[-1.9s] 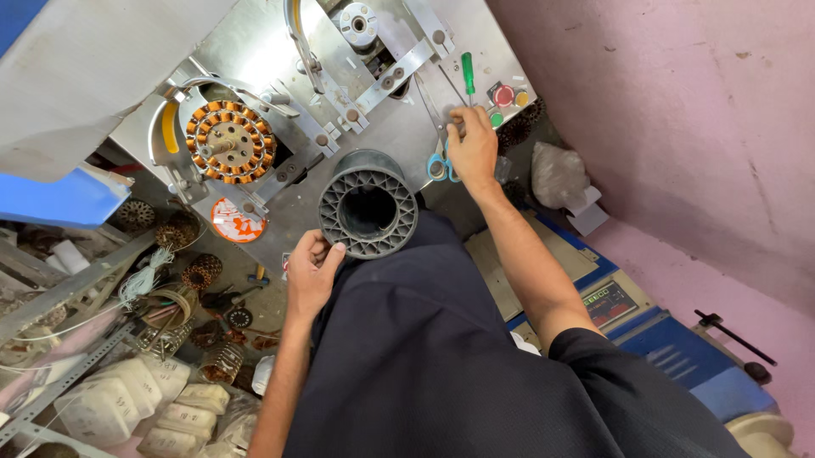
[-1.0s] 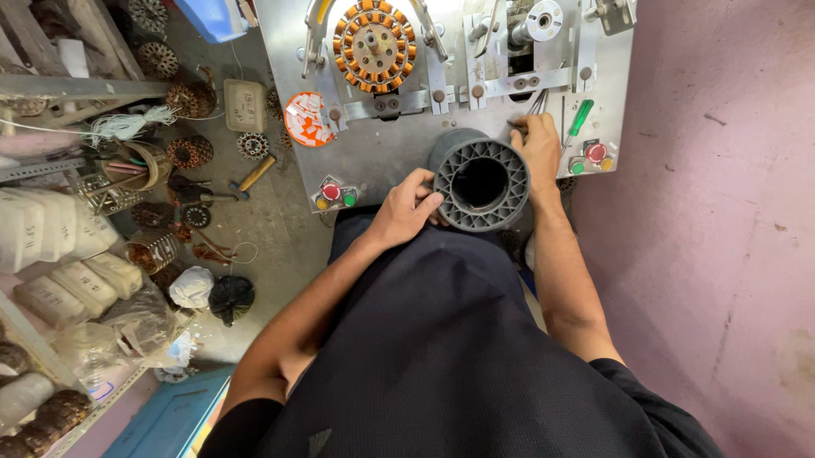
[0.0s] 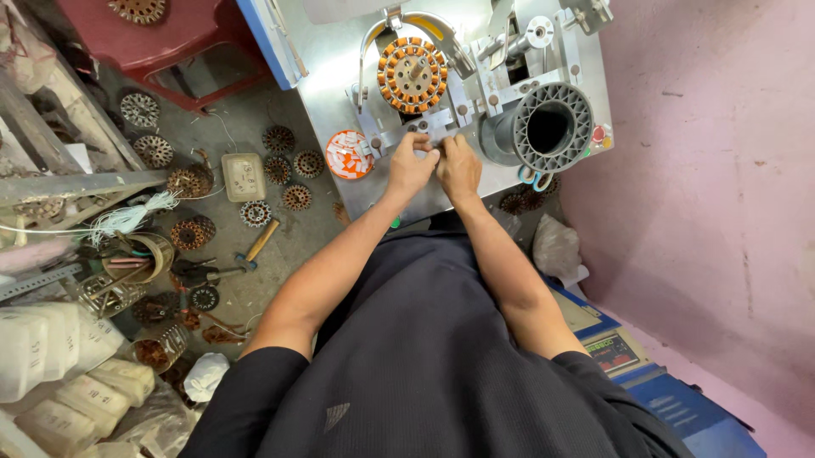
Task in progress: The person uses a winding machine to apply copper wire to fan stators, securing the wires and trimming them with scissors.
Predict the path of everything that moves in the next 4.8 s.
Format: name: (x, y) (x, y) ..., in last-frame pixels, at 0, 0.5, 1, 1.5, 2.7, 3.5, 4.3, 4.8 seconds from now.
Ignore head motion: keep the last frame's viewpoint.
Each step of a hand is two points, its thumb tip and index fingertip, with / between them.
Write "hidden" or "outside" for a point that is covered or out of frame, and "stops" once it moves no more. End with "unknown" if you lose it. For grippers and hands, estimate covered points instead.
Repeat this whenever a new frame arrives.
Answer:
stator with two copper coil rings: (411, 75) (411, 75) (411, 75) (411, 75) (422, 69) (414, 65) (421, 69) (442, 138)
left hand: (435, 152)/(425, 137) (443, 124)/(442, 118) (426, 109)/(427, 101) (426, 105)/(425, 98) (439, 58)/(423, 64) (432, 48)/(424, 45) (441, 49)/(426, 44) (417, 76)/(430, 83)
right hand: (441, 150)/(442, 142) (452, 147)/(451, 151) (449, 132)/(444, 138) (450, 124)/(447, 137) (462, 172)/(471, 158) (470, 190)/(473, 174) (446, 157)/(446, 141) (475, 157)/(473, 150)

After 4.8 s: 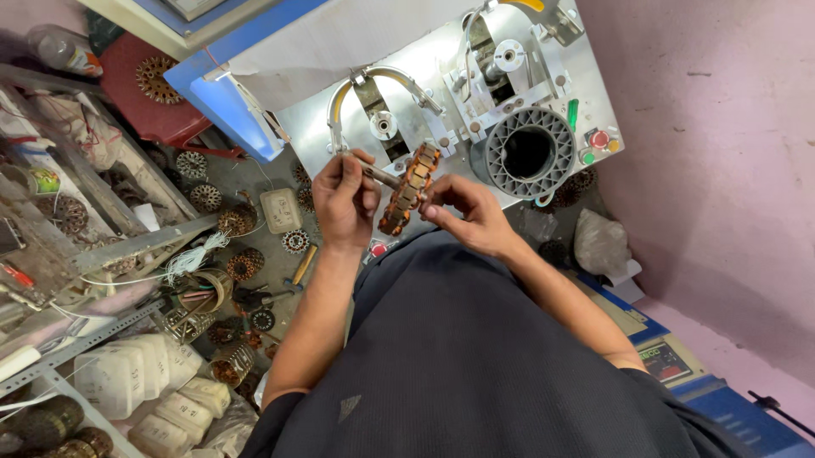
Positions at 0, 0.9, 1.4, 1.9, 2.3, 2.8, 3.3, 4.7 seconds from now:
stator with two copper coil rings: (410, 188) (545, 174) (532, 154) (525, 177) stops
stator with bare outer slots: hidden hidden hidden hidden (655, 214) (655, 214) (655, 214) (399, 248)
left hand: (349, 159)/(367, 159) (560, 185)/(553, 166) (562, 165)/(557, 141) (537, 251)/(526, 245) (533, 233)/(519, 244) (475, 291)/(467, 301) (452, 310)/(443, 316) (374, 230)/(371, 233)
right hand: (432, 212)/(431, 203) (546, 231)/(544, 215) (544, 274)/(541, 267) (552, 309)/(549, 307) (536, 293)/(531, 292) (529, 248)/(530, 251) (545, 249)/(539, 250) (401, 267)/(407, 279)

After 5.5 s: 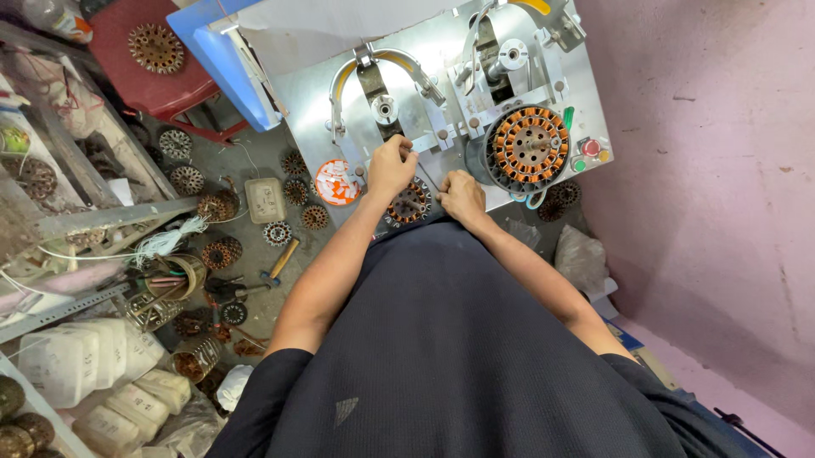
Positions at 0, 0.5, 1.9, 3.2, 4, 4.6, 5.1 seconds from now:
metal hex key: (428, 176) (421, 145) (414, 144) (404, 152) (404, 161) (434, 179) (440, 182)
left hand: (414, 154)/(408, 146) (413, 125)/(419, 120) (398, 121)/(399, 120) (395, 129)/(395, 128) (395, 126)/(399, 127) (383, 175)/(376, 160) (375, 220)/(364, 195)
right hand: (438, 195)/(447, 190) (428, 159)/(428, 162) (421, 139)/(420, 148) (409, 159)/(408, 167) (409, 165)/(415, 173) (449, 188)/(456, 194) (422, 216)/(432, 200)

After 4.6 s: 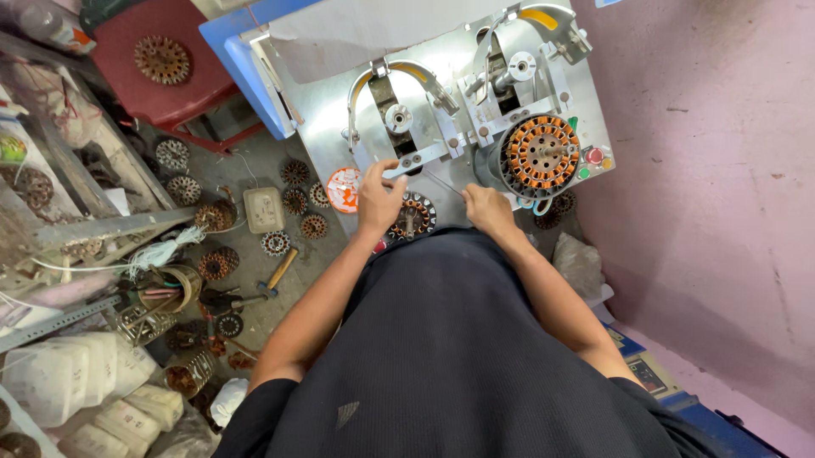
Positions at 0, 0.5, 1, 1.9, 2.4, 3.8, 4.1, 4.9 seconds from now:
stator with bare outer slots: (411, 218) (409, 211) (405, 217) (387, 113) (388, 113) (377, 110) (372, 108) (379, 115)
left hand: (402, 179)/(395, 165) (390, 225)/(379, 200) (391, 229)/(376, 203) (383, 118)/(366, 111) (385, 117)/(368, 116) (396, 146)/(331, 97) (387, 133)/(330, 98) (399, 143)/(331, 101)
right hand: (464, 192)/(469, 198) (435, 220)/(445, 205) (423, 227)/(430, 190) (401, 119)/(385, 76) (395, 117)/(377, 80) (395, 99)/(397, 98) (373, 123)/(379, 121) (367, 90)/(375, 81)

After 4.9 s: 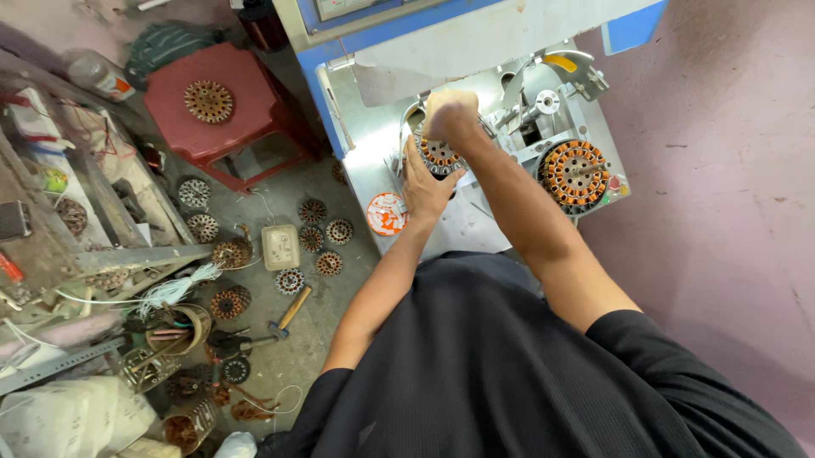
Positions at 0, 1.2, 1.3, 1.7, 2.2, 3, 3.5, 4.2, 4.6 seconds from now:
metal hex key: (483, 211) (456, 188) (458, 182) (448, 183) (452, 184) (456, 184) (452, 182) (445, 186) (445, 184)
left hand: (464, 171)/(406, 132) (466, 171)/(411, 137) (464, 172)/(405, 146) (439, 177)/(437, 171) (435, 171)/(429, 163) (432, 169)/(423, 160) (434, 171)/(429, 163) stops
right hand: (433, 125)/(440, 118) (457, 193)/(457, 197) (456, 186)/(455, 192) (452, 188)/(449, 190) (457, 193)/(458, 192) (461, 192)/(456, 190) (464, 187)/(454, 198) (455, 192)/(445, 202) (450, 191)/(444, 198)

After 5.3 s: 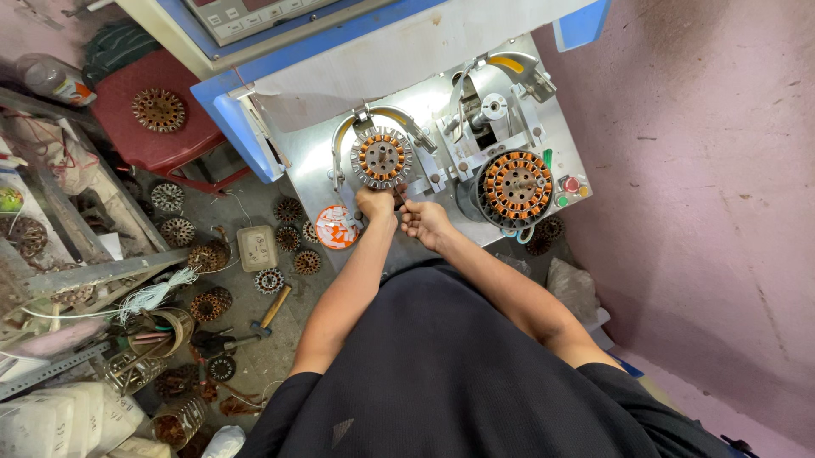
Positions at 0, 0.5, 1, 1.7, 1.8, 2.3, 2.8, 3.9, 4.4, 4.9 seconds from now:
metal hex key: (402, 198) (400, 197) (404, 198) hidden hidden hidden (430, 213) stops
left hand: (390, 183)/(389, 178) (389, 180)/(391, 180) (392, 183)/(389, 176) (412, 183)/(353, 159) (413, 183)/(352, 160) (416, 178)/(355, 155) stops
right hand: (409, 201)/(404, 211) (407, 203)/(404, 213) (409, 204)/(410, 215) (411, 214)/(418, 203) (402, 190)/(409, 174) (395, 168)/(402, 154) unknown

